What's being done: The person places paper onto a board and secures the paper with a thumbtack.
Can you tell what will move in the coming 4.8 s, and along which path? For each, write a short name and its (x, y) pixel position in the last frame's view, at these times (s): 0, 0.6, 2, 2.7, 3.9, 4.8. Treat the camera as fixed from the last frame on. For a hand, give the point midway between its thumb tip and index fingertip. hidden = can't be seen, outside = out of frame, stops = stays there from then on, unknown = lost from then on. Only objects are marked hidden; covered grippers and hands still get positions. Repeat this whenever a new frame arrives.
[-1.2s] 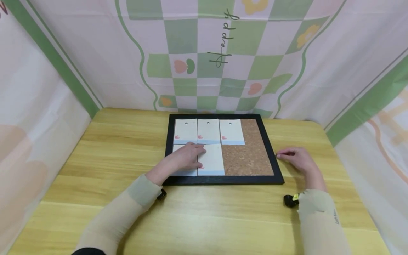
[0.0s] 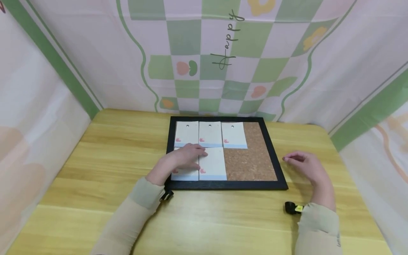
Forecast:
small metal thumbtack: (284, 159) (284, 156) (272, 154) (258, 148) (221, 151) (211, 150)
right hand: (293, 159) (293, 154) (283, 151) (266, 148) (230, 150) (220, 150)

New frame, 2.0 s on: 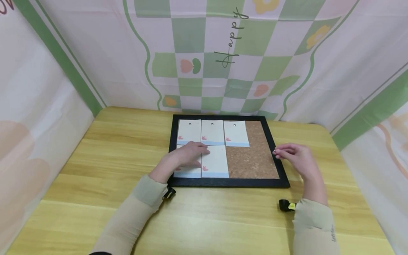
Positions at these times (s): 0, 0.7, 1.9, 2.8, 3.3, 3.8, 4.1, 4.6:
small metal thumbtack: (274, 152) (260, 146) (224, 149) (213, 149) (214, 149) (214, 149) (213, 149) hidden
right hand: (285, 150) (269, 146) (232, 148) (222, 148) stops

